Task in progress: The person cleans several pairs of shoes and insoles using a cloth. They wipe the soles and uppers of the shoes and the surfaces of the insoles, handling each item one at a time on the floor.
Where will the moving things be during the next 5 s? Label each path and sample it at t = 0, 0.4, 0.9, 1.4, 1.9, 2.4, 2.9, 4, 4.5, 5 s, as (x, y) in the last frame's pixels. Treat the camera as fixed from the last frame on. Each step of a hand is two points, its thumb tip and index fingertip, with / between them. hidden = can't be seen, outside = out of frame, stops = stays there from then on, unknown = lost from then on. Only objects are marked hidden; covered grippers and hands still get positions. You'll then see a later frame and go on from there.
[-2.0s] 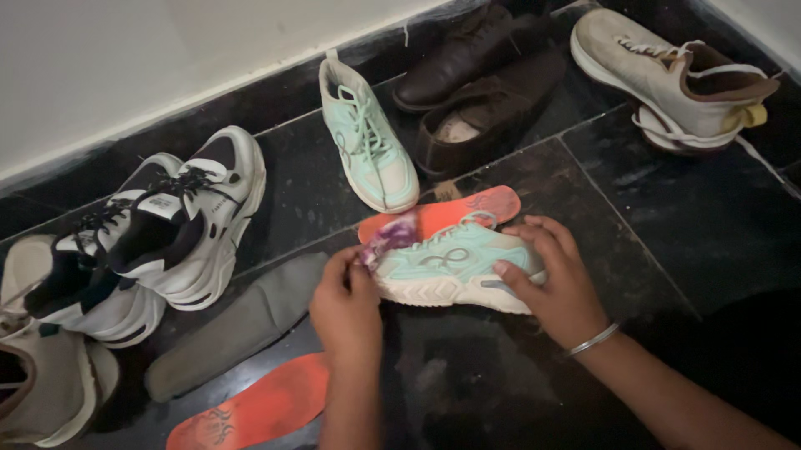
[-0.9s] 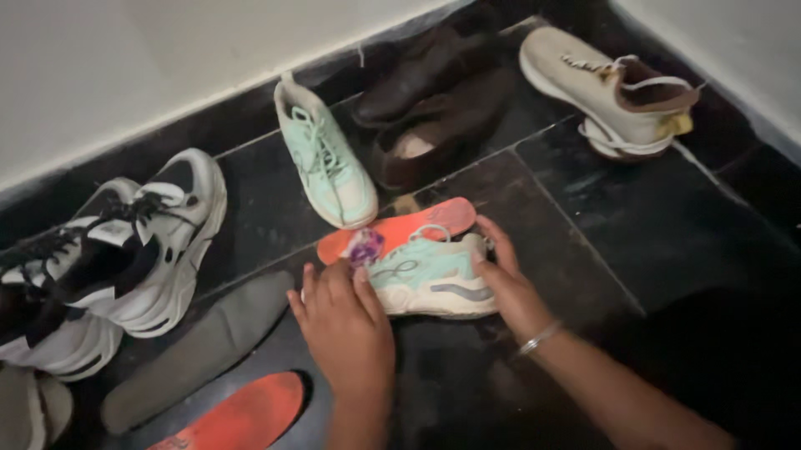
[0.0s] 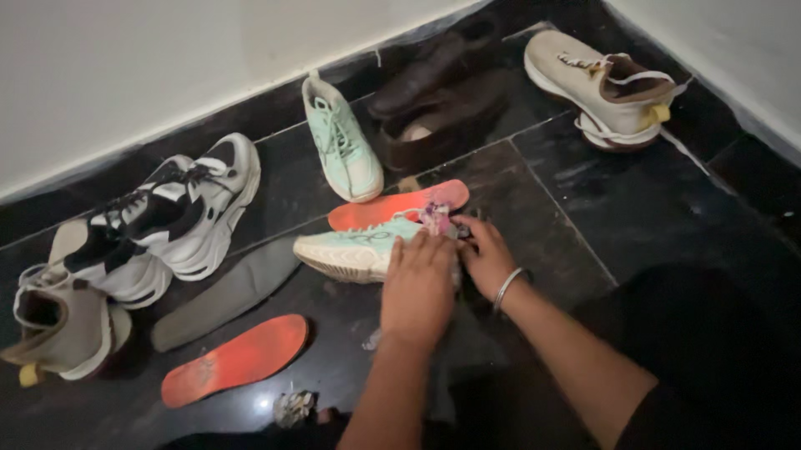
mint green sneaker: (373, 250) (364, 256) (464, 179) (525, 150) stops
pink and purple cloth: (438, 219) (418, 256) (498, 259) (519, 253) (393, 286) (456, 215) (442, 225) (458, 222) (424, 238) (414, 222)
orange insole with black underside: (398, 205) (398, 205) (398, 205) (398, 205) (398, 205) (398, 205) (440, 227) (453, 267) (442, 271) (463, 261)
left hand: (443, 269)/(450, 241) (407, 271)/(411, 258) (234, 289)/(236, 275) (259, 286)/(249, 280) (394, 312)/(385, 260) (419, 233)/(390, 187) (448, 286)/(431, 257) (423, 286)/(421, 279) (413, 261)/(403, 254) (401, 233)/(404, 212)
right hand: (464, 245)/(455, 215) (442, 283)/(431, 244) (534, 229)/(544, 197) (497, 273)/(515, 223) (421, 290)/(410, 266) (486, 196)/(477, 188) (440, 240)/(442, 225) (470, 219)/(469, 211) (438, 238)/(434, 226) (455, 235)/(458, 209)

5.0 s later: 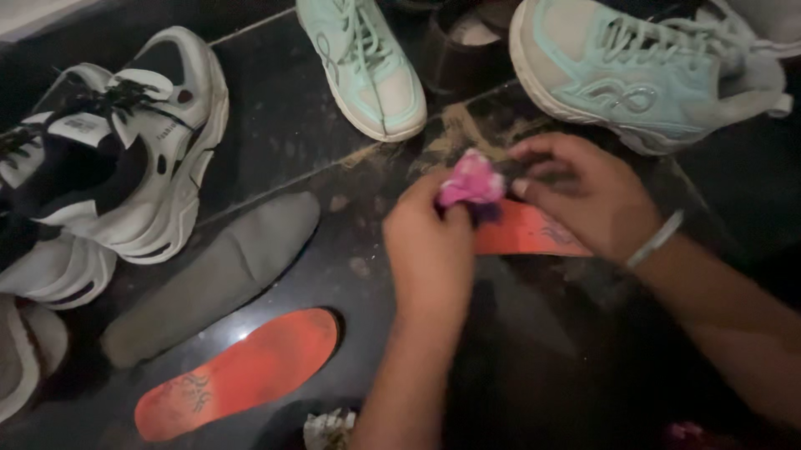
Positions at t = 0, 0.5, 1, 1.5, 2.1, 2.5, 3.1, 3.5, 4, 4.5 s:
pink and purple cloth: (472, 184) (569, 224) (763, 304) (561, 238) (540, 208) (507, 218) (572, 227) (489, 188) (484, 202) (625, 260)
orange insole with black underside: (523, 230) (496, 209) (581, 164) (526, 190) (547, 266) (525, 288) (551, 236) (533, 282) (531, 300) (565, 206)
left hand: (453, 201)/(454, 167) (505, 260)/(503, 215) (731, 348)/(772, 300) (559, 240)/(557, 220) (530, 223)/(538, 206) (494, 223)/(498, 206) (561, 247)/(568, 218) (479, 208)/(487, 190) (471, 210)/(473, 187) (602, 285)/(614, 260)
right hand: (524, 199)/(520, 157) (507, 250)/(505, 217) (723, 164)/(576, 156) (572, 138)/(491, 152) (569, 167)/(491, 192) (524, 194)/(473, 209) (564, 146)/(493, 160) (529, 174)/(491, 198) (522, 193)/(471, 208) (595, 115)/(509, 126)

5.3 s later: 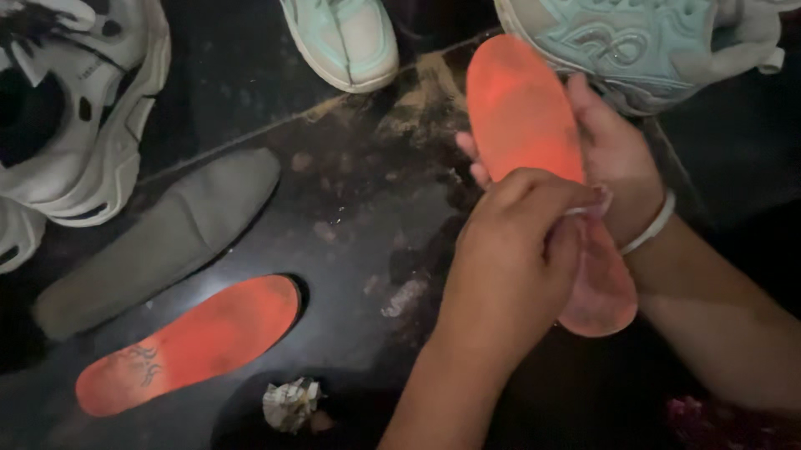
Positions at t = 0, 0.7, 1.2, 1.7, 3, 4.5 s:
pink and purple cloth: (588, 206) (595, 215) (489, 164) (622, 139) (602, 101) (12, 299)
orange insole with black underside: (548, 177) (567, 150) (600, 108) (598, 79) (557, 44) outside
white and black sneaker: (78, 106) (78, 106) (78, 106) (78, 106) (78, 106) outside
left hand: (571, 222)/(587, 201) (622, 220)/(603, 180) (508, 168)/(502, 143) (597, 178)/(641, 138) (595, 140)/(609, 124) outside
right hand: (574, 79)/(478, 103) (591, 54)/(495, 73) (572, 86)/(502, 81) (626, 41)/(511, 84) (614, 4)/(514, 34) (62, 137)/outside

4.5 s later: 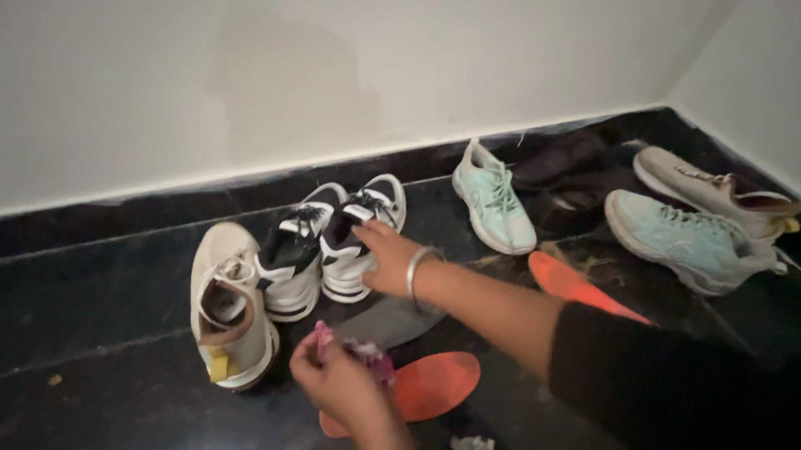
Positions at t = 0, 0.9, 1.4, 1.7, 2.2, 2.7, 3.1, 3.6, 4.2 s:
pink and purple cloth: (357, 356) (436, 255) (527, 306) (556, 331) (519, 228) (538, 284) (557, 340) (628, 243) (517, 243)
white and black sneaker: (363, 235) (530, 314) (529, 298) (530, 290) (557, 304) (529, 294) (535, 284) (552, 301) (548, 299)
left hand: (316, 330)/(307, 331) (436, 257)/(432, 250) (600, 262)/(571, 243) (644, 314)/(626, 277) (522, 231)/(494, 218) (585, 269)/(546, 238) (618, 340)/(619, 318) (608, 239)/(632, 230) (564, 248)/(539, 220)
right hand: (363, 279)/(358, 226) (614, 310)/(604, 299) (600, 287)/(601, 285) (606, 286)/(606, 278) (603, 299)/(607, 292) (596, 296)/(600, 291) (602, 293)/(606, 292) (606, 296)/(606, 286) (596, 302)/(598, 297)

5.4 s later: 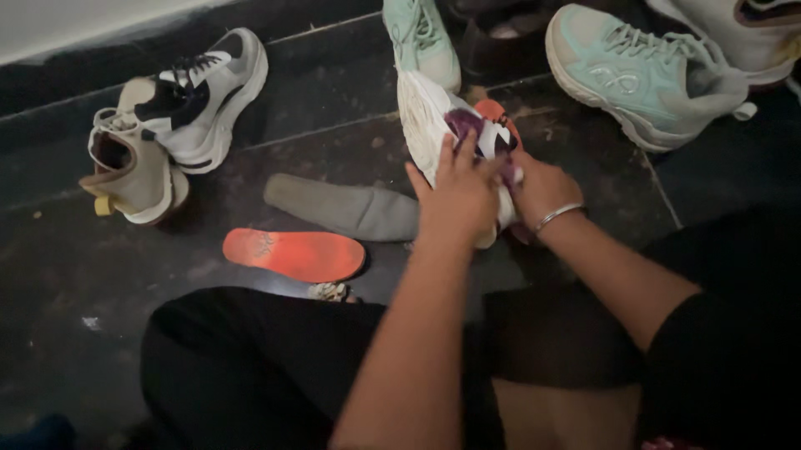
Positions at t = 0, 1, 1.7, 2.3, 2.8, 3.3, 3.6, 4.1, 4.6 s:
pink and purple cloth: (473, 135) (452, 79) (513, 200) (480, 118) (470, 96) (470, 120) (486, 196) (481, 113) (486, 100)
white and black sneaker: (453, 153) (472, 163) (460, 140) (481, 173) (477, 169) (462, 143) (468, 146) (484, 169) (484, 173)
left hand: (492, 184)/(500, 156) (444, 97)/(442, 73) (508, 202)/(508, 186) (467, 100)/(460, 61) (448, 45)/(420, 19) (509, 158)/(489, 119) (536, 219)/(523, 172) (477, 103)/(459, 74) (472, 61)/(448, 49)
right hand: (508, 170)/(511, 167) (510, 164)/(518, 160) (511, 173)/(521, 160) (510, 164)/(520, 161) (508, 166)/(520, 176) (513, 172)/(529, 174) (504, 187)/(530, 176) (516, 164)/(527, 167) (517, 167)/(524, 167)

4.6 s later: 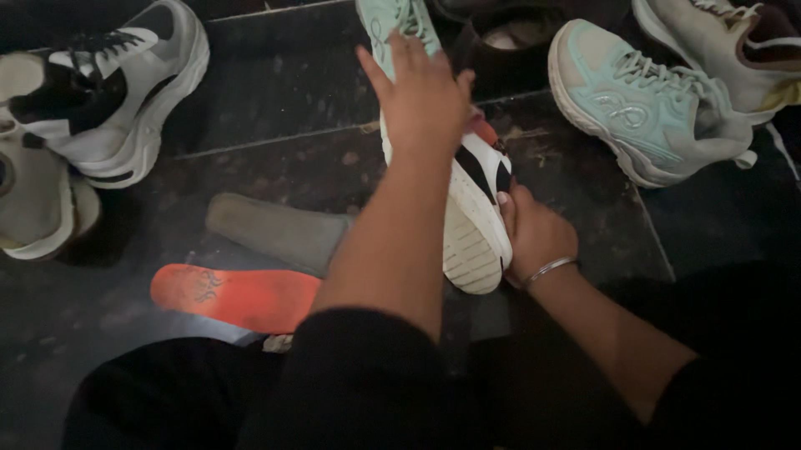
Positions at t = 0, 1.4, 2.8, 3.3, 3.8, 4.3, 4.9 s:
pink and purple cloth: (473, 119) (444, 243) (474, 183) (500, 159) (459, 178) (547, 158) (542, 135)
white and black sneaker: (466, 200) (396, 240) (451, 191) (462, 192) (466, 175) (475, 214) (468, 207)
left hand: (462, 74)/(434, 56) (353, 248)/(354, 170) (418, 261)/(395, 185) (421, 261)/(412, 186) (432, 249)/(399, 170) (455, 242)/(430, 214) (413, 191)/(398, 205)
right hand: (503, 197)/(507, 195) (463, 261)/(437, 238) (461, 187)/(463, 179) (498, 161)/(502, 152) (470, 185)/(470, 176) (538, 178)/(547, 160) (533, 148)/(530, 125)

